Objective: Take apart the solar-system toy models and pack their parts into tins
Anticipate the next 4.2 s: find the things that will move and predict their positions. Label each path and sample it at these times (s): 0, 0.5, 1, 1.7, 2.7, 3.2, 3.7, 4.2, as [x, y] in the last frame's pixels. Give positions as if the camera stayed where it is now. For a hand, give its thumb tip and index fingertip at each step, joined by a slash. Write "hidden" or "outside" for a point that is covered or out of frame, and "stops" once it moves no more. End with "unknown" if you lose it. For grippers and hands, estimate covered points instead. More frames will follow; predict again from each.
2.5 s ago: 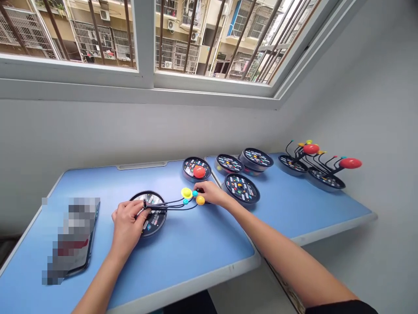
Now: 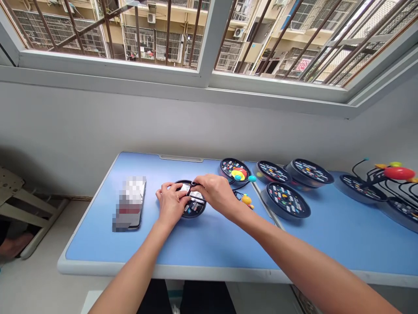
bunch of black arms with yellow ringed and blue planets: [233, 181] [244, 175] [288, 186] [264, 204] [258, 209] stops
black arm with orange-yellow planet: [243, 200] [243, 200] [243, 200] [243, 200] [243, 200] [241, 207] [244, 196] [252, 180]
left hand: [188, 197]/[191, 198] [189, 197]/[191, 198] [188, 195]/[189, 195] [188, 196]/[189, 194] [188, 205]/[186, 190] [195, 223]/[187, 193] stops
right hand: [192, 185]/[195, 190] [198, 175]/[198, 178] [240, 181]/[245, 188] [221, 195]/[224, 195] [251, 192]/[251, 195] [193, 199]/[192, 196] [191, 189]/[191, 191] [194, 176]/[196, 178]

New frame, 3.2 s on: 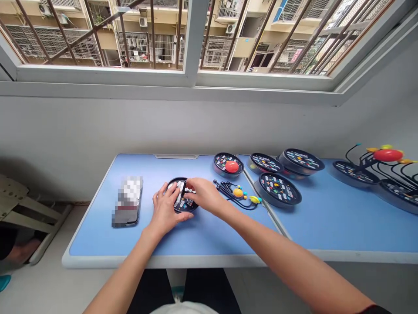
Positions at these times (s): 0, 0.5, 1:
black arm with orange-yellow planet: [229, 198] [231, 188] [233, 173]
right hand: [185, 194]/[184, 192] [183, 185]/[183, 187] [182, 172]/[184, 173]

